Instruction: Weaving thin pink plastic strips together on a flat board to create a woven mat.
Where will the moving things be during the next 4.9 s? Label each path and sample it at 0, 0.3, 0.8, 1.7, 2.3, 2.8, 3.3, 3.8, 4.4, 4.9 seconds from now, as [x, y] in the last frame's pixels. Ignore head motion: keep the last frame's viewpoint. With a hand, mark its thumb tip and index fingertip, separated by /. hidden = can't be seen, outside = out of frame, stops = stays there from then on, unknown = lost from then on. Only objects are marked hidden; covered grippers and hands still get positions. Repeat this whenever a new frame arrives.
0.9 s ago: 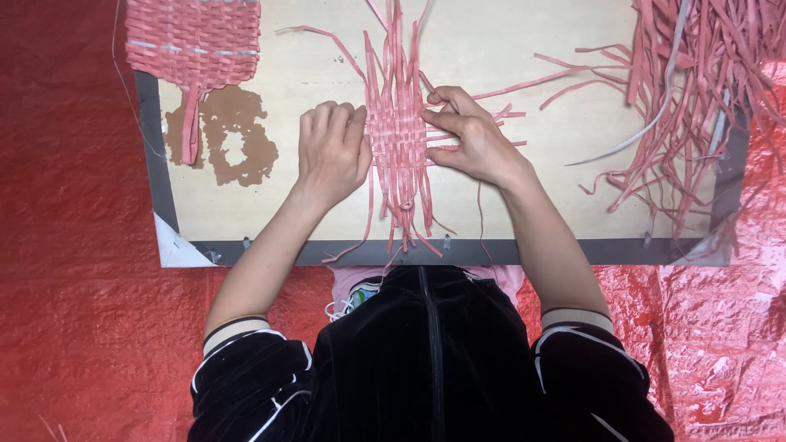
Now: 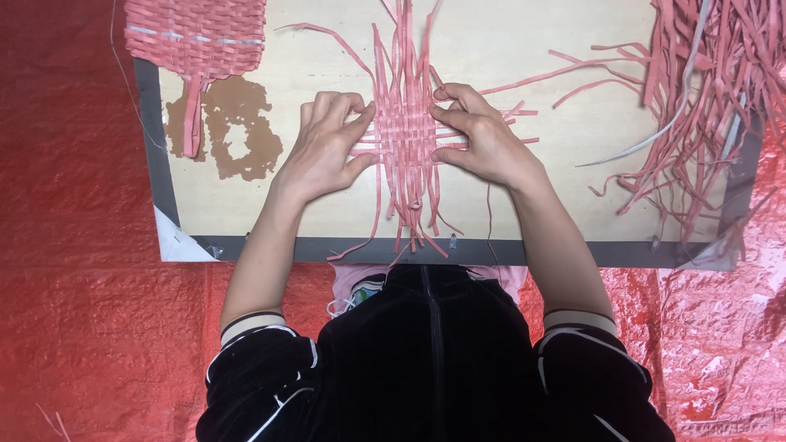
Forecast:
right hand: [439, 157]/[433, 111] [442, 159]/[433, 112] [433, 164]/[432, 111] [438, 173]/[434, 125] [434, 162]/[432, 128] [427, 159]/[430, 147] [418, 160]/[430, 154] [421, 154]/[423, 147] [421, 149]/[412, 140] [418, 154]/[405, 152]

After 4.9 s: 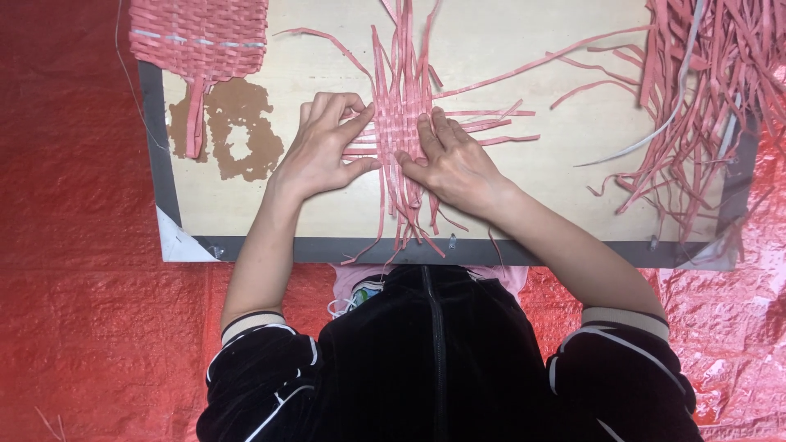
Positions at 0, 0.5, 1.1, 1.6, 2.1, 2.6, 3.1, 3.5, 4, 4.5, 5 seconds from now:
left hand: [377, 166]/[373, 111] [375, 169]/[375, 112] [375, 171]/[374, 112] [378, 170]/[375, 111] [379, 170]/[374, 109] [378, 163]/[379, 105] [376, 166]/[373, 98] [378, 167]/[374, 98] [379, 171]/[378, 107] [378, 174]/[379, 94] [380, 177]/[374, 90]
right hand: [418, 155]/[405, 153] [412, 171]/[403, 159] [413, 199]/[393, 176] [405, 174]/[427, 122] [409, 174]/[425, 102] stops

